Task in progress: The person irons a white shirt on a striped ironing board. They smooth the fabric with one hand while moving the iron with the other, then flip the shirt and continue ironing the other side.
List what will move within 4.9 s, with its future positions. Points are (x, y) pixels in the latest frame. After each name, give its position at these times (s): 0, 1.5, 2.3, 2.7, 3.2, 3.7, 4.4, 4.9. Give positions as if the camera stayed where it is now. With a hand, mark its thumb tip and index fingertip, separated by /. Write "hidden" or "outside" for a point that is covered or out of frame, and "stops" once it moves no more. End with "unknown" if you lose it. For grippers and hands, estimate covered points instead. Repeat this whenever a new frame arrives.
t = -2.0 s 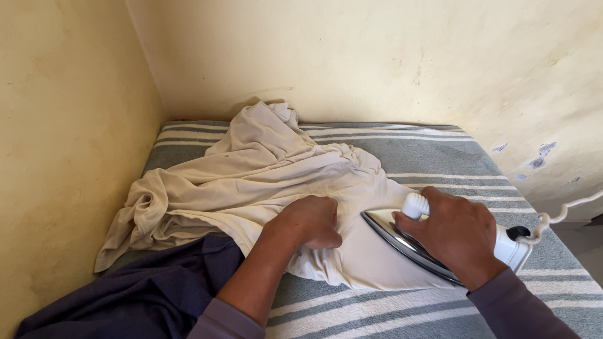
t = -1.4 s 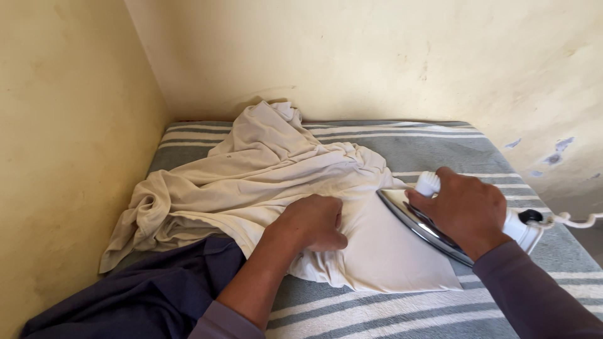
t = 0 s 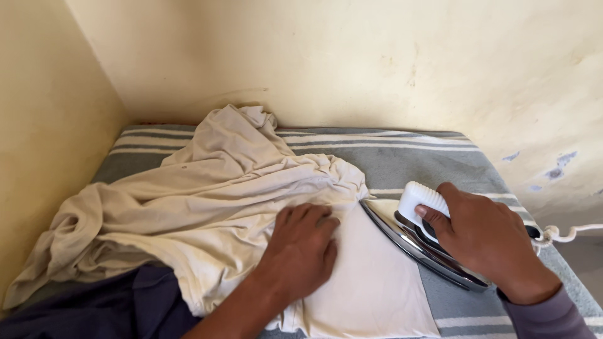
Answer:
white and chrome iron: (432, 240) (385, 279) (376, 276) (382, 267) (393, 248) (411, 307) (420, 315) (435, 266)
left hand: (332, 244)/(335, 225) (313, 227)/(311, 216) (301, 214)/(300, 207) (300, 214)/(300, 207) (298, 209)/(299, 203) stops
right hand: (422, 209)/(444, 204) (400, 271)/(393, 239) (387, 265)/(371, 208) (391, 250)/(372, 203) (406, 237)/(388, 187) (425, 307)/(383, 240) (354, 282)/(380, 266) (383, 239)/(404, 228)

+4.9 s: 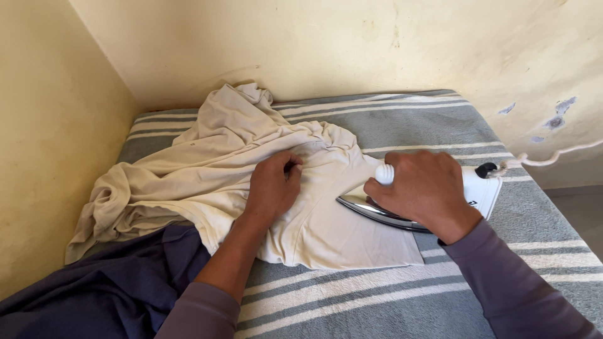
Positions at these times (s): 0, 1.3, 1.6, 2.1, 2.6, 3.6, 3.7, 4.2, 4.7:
white and chrome iron: (417, 200) (381, 206) (399, 184) (399, 186) (369, 225) (392, 183) (396, 179) (416, 178) (440, 171)
left hand: (299, 166)/(299, 163) (298, 166)/(299, 161) (302, 167)/(300, 163) (301, 167)/(299, 163) (300, 169)/(299, 163) (303, 170)/(300, 164) (304, 171)/(301, 164) (304, 171)/(301, 165) (268, 173)/(256, 149)
right hand: (371, 182)/(391, 171) (361, 220)/(372, 210) (369, 185)/(385, 179) (373, 194)/(387, 186) (343, 244)/(358, 229) (370, 192)/(380, 162) (374, 186)/(387, 155) (414, 193)/(413, 171) (477, 198)/(461, 165)

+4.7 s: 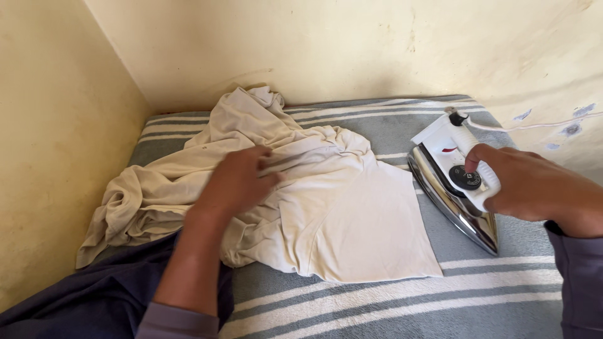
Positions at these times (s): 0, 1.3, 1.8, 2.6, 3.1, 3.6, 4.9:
white and chrome iron: (456, 179) (498, 159) stops
white shirt: (269, 188) (277, 201) (269, 195) (273, 200) (295, 192) (386, 52) (428, 44)
left hand: (280, 178)/(269, 153) (248, 167)/(232, 153) (239, 171)/(213, 169) (178, 113)/(185, 123) (197, 100)/(195, 92) outside outside
right hand: (496, 209)/(479, 174) (484, 215)/(477, 202) (355, 204)/(371, 150) (356, 199)/(376, 166) (365, 162)/(357, 171) outside outside

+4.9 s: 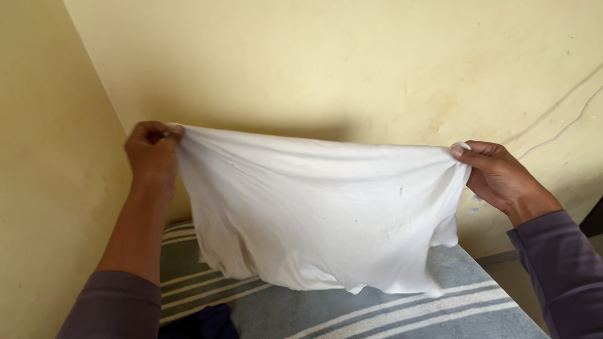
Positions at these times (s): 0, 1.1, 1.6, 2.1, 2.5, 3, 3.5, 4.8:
white shirt: (320, 212) (303, 279) (326, 284) (310, 294) (306, 290) (312, 289) (306, 289) (304, 291)
left hand: (176, 129)/(165, 128) (289, 166)/(286, 165) (339, 203)/(339, 196) (255, 217)/(250, 212) (248, 229)/(233, 230) (252, 211)/(250, 209) (237, 221)/(234, 218) (328, 305)/(309, 269)

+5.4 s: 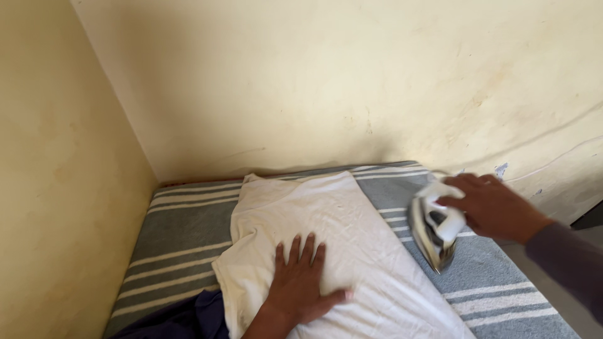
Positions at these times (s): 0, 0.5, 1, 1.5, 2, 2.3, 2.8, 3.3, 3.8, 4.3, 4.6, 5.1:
white and chrome iron: (437, 222) (379, 224) (354, 245) (357, 245) (357, 245) (357, 245) (357, 245) (343, 241) (341, 243) (341, 243) (349, 242) (351, 239)
white shirt: (325, 262) (325, 262) (325, 262) (335, 300) (337, 299) (338, 302) (322, 295) stops
left hand: (351, 292)/(320, 243) (294, 230)/(292, 222) (305, 237)/(301, 235) (362, 291)/(359, 282) outside outside (321, 254)/(312, 248) (296, 248)/(272, 229) (294, 249)/(275, 227) (292, 245)/(282, 233) (289, 245)/(279, 238) (283, 253)/(280, 241)
right hand: (461, 219)/(436, 200) (370, 211)/(377, 189) (378, 247)/(383, 233) outside outside outside (454, 292)/(457, 275) (328, 220)/(348, 210) (332, 222)/(344, 217) (329, 220)/(344, 218) (316, 226)/(352, 226) (318, 220)/(352, 217)

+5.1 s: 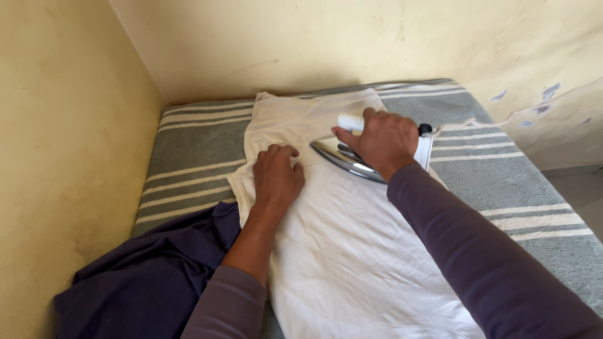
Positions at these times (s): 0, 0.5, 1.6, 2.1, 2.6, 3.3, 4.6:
white and chrome iron: (369, 151) (367, 141) (368, 138) (369, 140) (371, 140) (371, 141) (387, 176)
left hand: (298, 167)/(294, 156) (462, 237)/(428, 227) (444, 229)/(438, 231) outside (466, 338)/(466, 327) (455, 326)/(460, 324) (293, 160)/(273, 136)
right hand: (334, 132)/(371, 129) (334, 119)/(369, 120) (335, 118)/(370, 120) (337, 119)/(371, 121) (340, 121)/(375, 118) (340, 122)/(374, 122) (352, 176)/(391, 163)

